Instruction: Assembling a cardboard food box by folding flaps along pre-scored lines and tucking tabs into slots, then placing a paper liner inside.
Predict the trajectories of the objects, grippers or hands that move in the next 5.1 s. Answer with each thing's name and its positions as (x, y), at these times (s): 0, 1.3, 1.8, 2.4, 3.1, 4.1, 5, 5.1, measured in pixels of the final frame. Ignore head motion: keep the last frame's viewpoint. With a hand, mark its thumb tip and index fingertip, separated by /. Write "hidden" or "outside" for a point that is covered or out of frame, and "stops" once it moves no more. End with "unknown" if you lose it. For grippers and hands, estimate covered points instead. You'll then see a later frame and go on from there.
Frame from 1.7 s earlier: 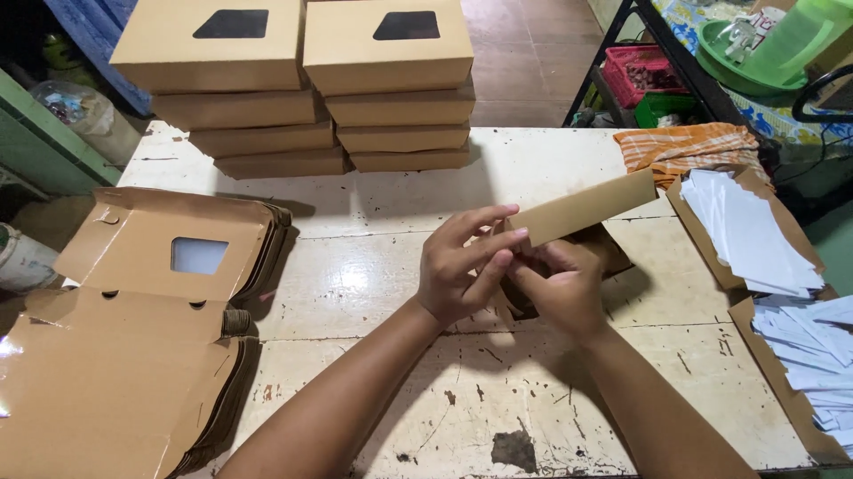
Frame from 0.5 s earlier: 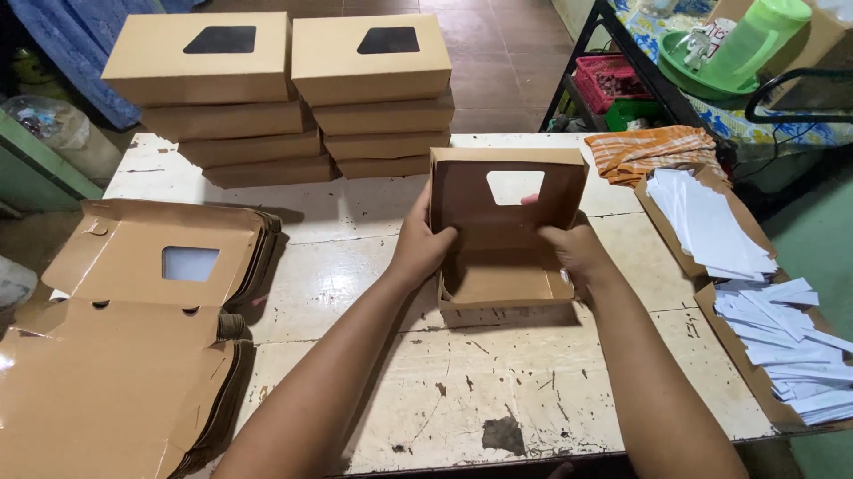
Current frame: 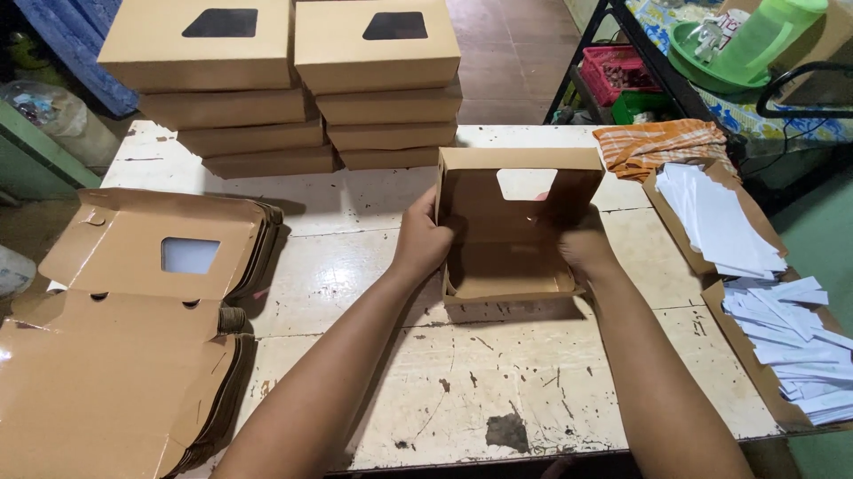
brown cardboard window box: (513, 233) (479, 242) (479, 242) (510, 223) (511, 230) (518, 238) (459, 224) (456, 222)
white paper liner sheet: hidden (722, 220) (729, 224) (474, 257) (476, 282) (506, 274) (471, 277) (470, 277)
left hand: (460, 223)/(470, 192) (441, 221)/(441, 224) (441, 222)/(439, 229) (447, 223)/(456, 214) (451, 218)/(458, 217) (446, 226)/(453, 220) (431, 219)/(428, 212) (424, 215)/(427, 212)
right hand: (527, 220)/(531, 202) (719, 219)/(767, 225) (756, 221)/(760, 212) (496, 286)/(474, 277) (486, 302)/(491, 293) (437, 300)/(457, 316) (808, 368)/(758, 337) (794, 357)/(762, 339)

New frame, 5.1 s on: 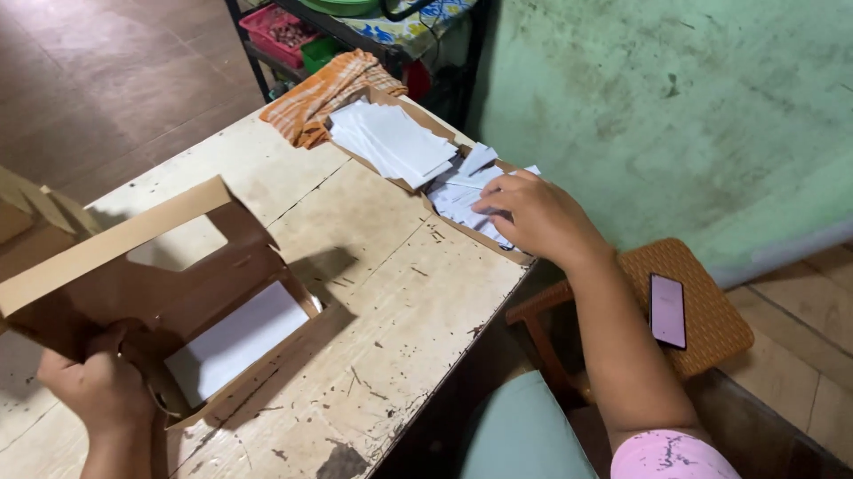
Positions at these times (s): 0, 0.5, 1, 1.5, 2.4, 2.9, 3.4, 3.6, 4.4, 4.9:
brown cardboard window box: (173, 306) (186, 300) (210, 277) (204, 272) (204, 283) (195, 283) (222, 289) (229, 275) (245, 258) (247, 258)
white paper liner sheet: (240, 341) (247, 337) (205, 368) (234, 318) hidden hidden hidden hidden hidden hidden
narrow white paper strip: hidden (459, 197) (167, 368) hidden hidden hidden hidden hidden hidden hidden
left hand: (122, 331)/(124, 325) (142, 329)/(124, 325) (133, 322)/(128, 300) (131, 310)/(131, 304) (193, 337)/(118, 269) (199, 355)/(100, 269) (221, 359)/(137, 262) (211, 356)/(124, 263) (205, 334)/(155, 274) (199, 336)/(151, 271)
right hand: (497, 214)/(476, 214) (443, 183)/(435, 183) (183, 355)/(189, 351) (255, 298)/(292, 271) (272, 301)/(228, 218) (252, 307)/(217, 219) (265, 335)/(179, 291) (256, 323)/(180, 288) (251, 312)/(208, 263) (233, 326)/(196, 267)

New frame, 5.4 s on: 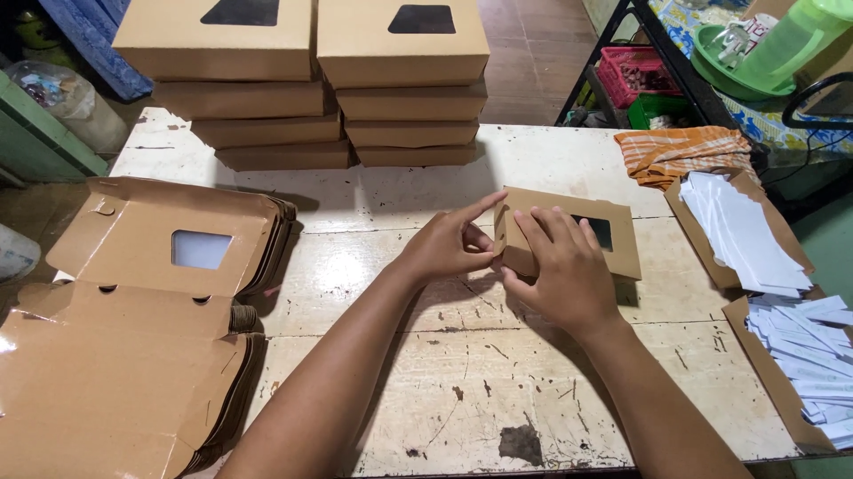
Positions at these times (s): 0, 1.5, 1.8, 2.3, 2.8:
brown cardboard window box: (565, 236) (528, 241) (524, 240) (516, 252) (505, 255)
white paper liner sheet: hidden (548, 244) (540, 243) (533, 261) (528, 259)
left hand: (488, 260)/(503, 192) (490, 222)/(495, 196) (487, 218)/(485, 193) (480, 217)/(480, 203) (463, 228)/(475, 208)
right hand: (503, 272)/(517, 216) (551, 229)/(582, 185) (559, 224)/(584, 194) (547, 232)/(570, 216) (493, 323)/(525, 219)

